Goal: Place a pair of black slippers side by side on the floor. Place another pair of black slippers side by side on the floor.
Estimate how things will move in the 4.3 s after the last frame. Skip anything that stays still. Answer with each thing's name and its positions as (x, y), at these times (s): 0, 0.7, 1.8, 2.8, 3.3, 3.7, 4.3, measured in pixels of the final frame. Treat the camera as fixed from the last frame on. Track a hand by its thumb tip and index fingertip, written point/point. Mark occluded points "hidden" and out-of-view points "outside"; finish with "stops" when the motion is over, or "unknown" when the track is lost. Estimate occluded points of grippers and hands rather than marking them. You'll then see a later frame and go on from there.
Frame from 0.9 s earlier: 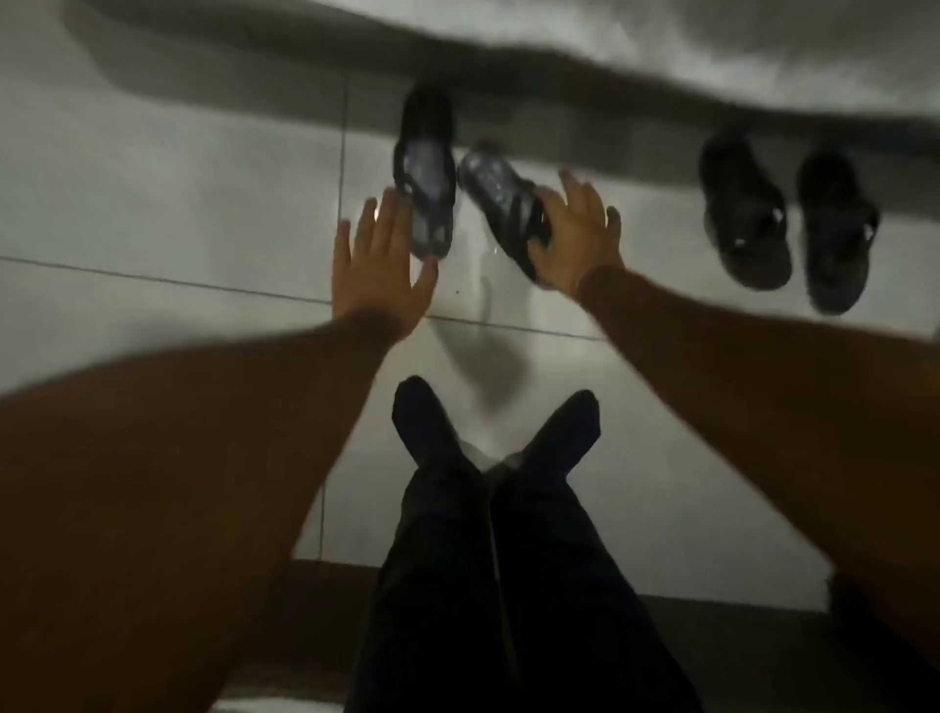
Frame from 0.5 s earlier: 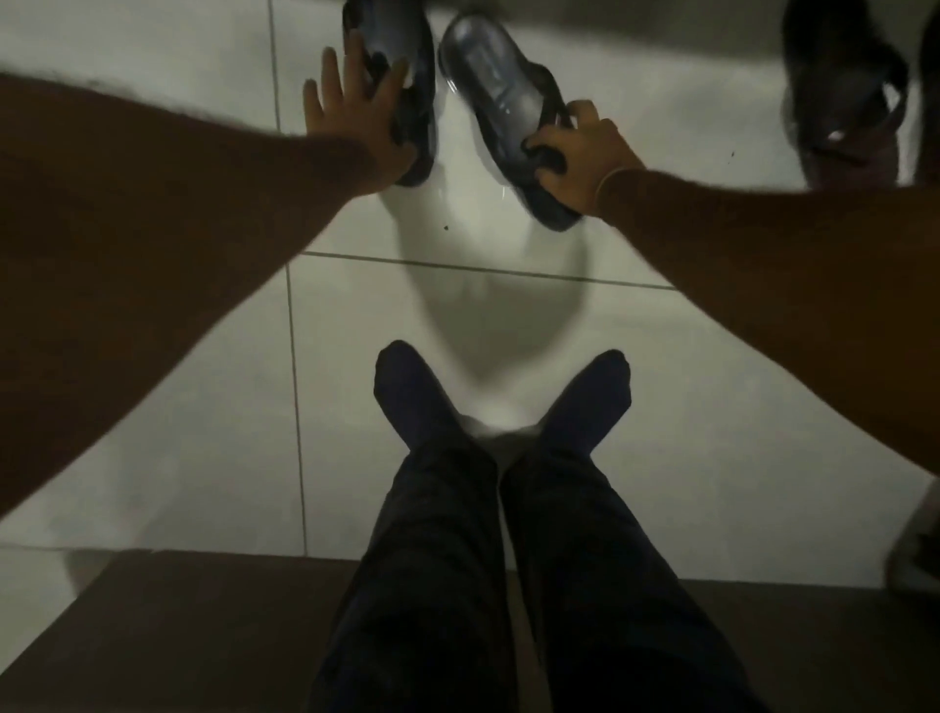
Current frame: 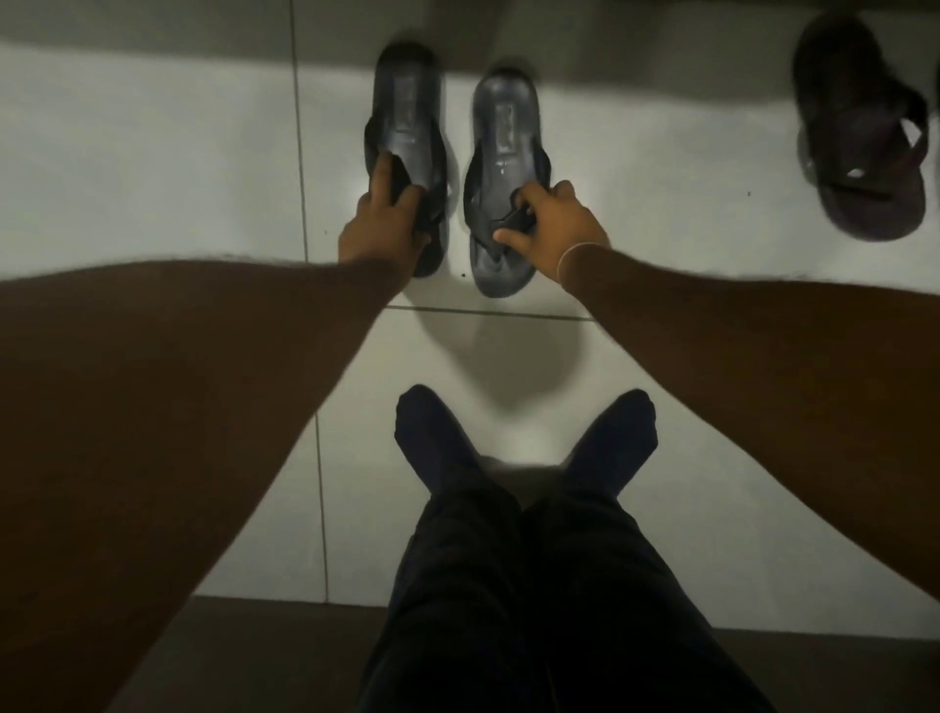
gray-black flip-flop slipper: (407, 159) (403, 191) stops
gray-black flip-flop slipper: (505, 181) (484, 205) (487, 197) stops
brownish-black flip-flop slipper: (861, 128) (861, 128) (861, 128) (861, 128) (861, 128) (842, 181) (818, 217)
brownish-black flip-flop slipper: outside outside outside outside outside outside (887, 227)
left hand: (421, 242)/(420, 203) (403, 273)/(412, 226) (487, 297)/(470, 219) outside/(906, 239) (894, 205)/(864, 152) (859, 258)/(829, 214) (827, 288)/(814, 240)
right hand: (496, 239)/(516, 206) (478, 259)/(499, 226) (533, 266)/(576, 190) outside outside outside/(936, 228) (886, 288)/(884, 274)

